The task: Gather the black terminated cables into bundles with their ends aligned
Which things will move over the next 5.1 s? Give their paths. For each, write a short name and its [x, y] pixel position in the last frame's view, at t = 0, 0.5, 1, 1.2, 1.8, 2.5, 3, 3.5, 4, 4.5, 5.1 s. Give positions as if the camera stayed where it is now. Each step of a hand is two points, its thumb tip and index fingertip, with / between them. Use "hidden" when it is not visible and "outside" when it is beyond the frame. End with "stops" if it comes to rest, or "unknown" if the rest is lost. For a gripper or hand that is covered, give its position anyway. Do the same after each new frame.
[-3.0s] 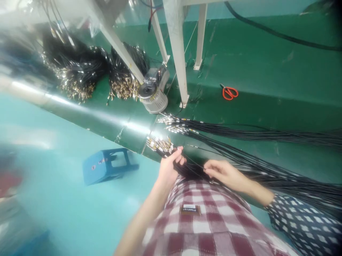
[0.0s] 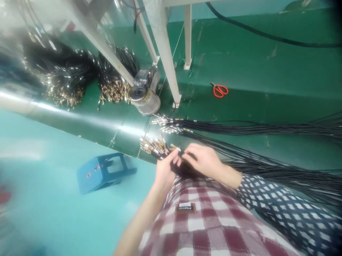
left hand: [178, 150]/[174, 152] [177, 151]/[176, 149] [178, 151]/[179, 152] [176, 151]/[178, 153] [165, 148]/[164, 161] [179, 144]/[177, 143] [175, 145]/[175, 146] [170, 147]/[174, 144] [166, 148]/[169, 155] [170, 144]/[170, 143] [171, 145]/[172, 145]
right hand: [188, 156]/[189, 159] [191, 158]/[191, 164] [182, 157]/[185, 166] [192, 152]/[194, 160] [201, 142]/[200, 141] [191, 156]/[192, 155] [203, 159]/[202, 158] [184, 146]/[183, 153] [187, 139]/[188, 139] [194, 154]/[195, 155] [202, 158]/[202, 156]

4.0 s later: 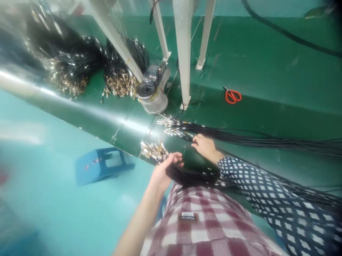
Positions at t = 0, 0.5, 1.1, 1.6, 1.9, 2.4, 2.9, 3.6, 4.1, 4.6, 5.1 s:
left hand: [173, 154]/[176, 162] [178, 150]/[177, 148] [179, 152]/[179, 151] [174, 154]/[177, 158] [172, 154]/[172, 162] [178, 152]/[177, 149] [182, 155]/[179, 157] [180, 152]/[179, 153] [179, 153]/[180, 149] [172, 157]/[173, 165] [177, 156]/[176, 153]
right hand: [193, 144]/[194, 143] [201, 163]/[202, 163] [210, 168]/[210, 165] [184, 162]/[188, 172] [189, 143]/[190, 144] [194, 162]/[196, 164] [173, 144]/[173, 150] [196, 166]/[198, 168] [181, 156]/[183, 163] [185, 157]/[188, 156] [188, 153]/[189, 159]

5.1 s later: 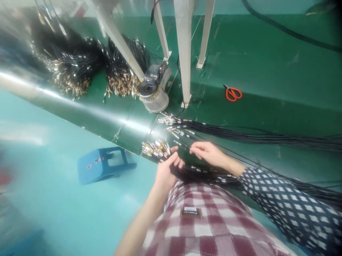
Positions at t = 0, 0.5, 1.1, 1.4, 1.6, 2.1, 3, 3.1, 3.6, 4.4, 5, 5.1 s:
left hand: [179, 153]/[177, 150] [181, 151]/[182, 153] [180, 150]/[182, 147] [182, 152]/[184, 153] [178, 153]/[179, 157] [182, 149]/[181, 148] [183, 149]/[184, 145] [183, 149]/[185, 148] [179, 149]/[179, 158] [180, 149]/[177, 158] [182, 150]/[182, 151] [182, 154]/[182, 150]
right hand: [190, 150]/[190, 156] [184, 158]/[188, 162] [188, 158]/[190, 166] [179, 159]/[186, 165] [184, 151]/[188, 152] [201, 161]/[204, 163] [188, 154]/[188, 163] [186, 154]/[186, 163] [201, 141]/[201, 142] [199, 143]/[198, 142] [213, 175]/[213, 175] [211, 173]/[213, 174]

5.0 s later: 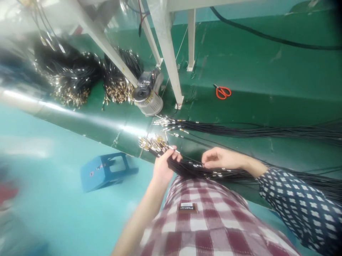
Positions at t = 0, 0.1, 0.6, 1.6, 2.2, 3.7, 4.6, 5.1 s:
left hand: [175, 147]/[175, 148] [174, 151]/[175, 147] [173, 148]/[174, 148] [178, 148]/[175, 152] [176, 148]/[178, 144] [178, 148]/[176, 150] [173, 152]/[174, 157] [174, 148]/[175, 146]
right hand: [204, 168]/[206, 169] [203, 167]/[206, 168] [207, 168]/[212, 169] [189, 160]/[190, 167] [183, 151]/[186, 158] [198, 158]/[198, 159] [185, 146]/[188, 147] [206, 158]/[209, 160]

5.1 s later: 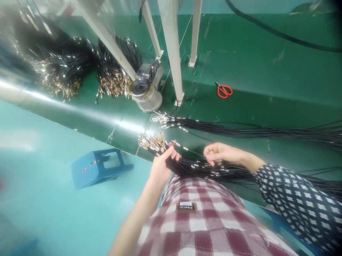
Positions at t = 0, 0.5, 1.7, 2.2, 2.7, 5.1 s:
left hand: [174, 147]/[175, 145] [175, 148]/[172, 154] [177, 146]/[178, 141] [182, 147]/[179, 147] [178, 146]/[174, 153] unknown
right hand: [206, 158]/[209, 160] [206, 163]/[209, 165] [203, 154]/[206, 157] [206, 160]/[208, 164] [221, 164]/[224, 165] outside

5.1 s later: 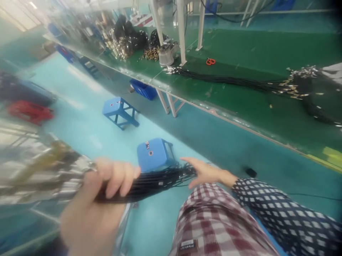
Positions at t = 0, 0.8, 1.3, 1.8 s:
bundle of black cables with metal terminals: [147, 183] [169, 203] [158, 224] [222, 232]
left hand: [87, 165]/[97, 186] [162, 200]/[147, 213] unknown
right hand: [189, 189]/[180, 162] [205, 200]/[204, 202] [204, 223]/[196, 211] [232, 198]/[226, 198]

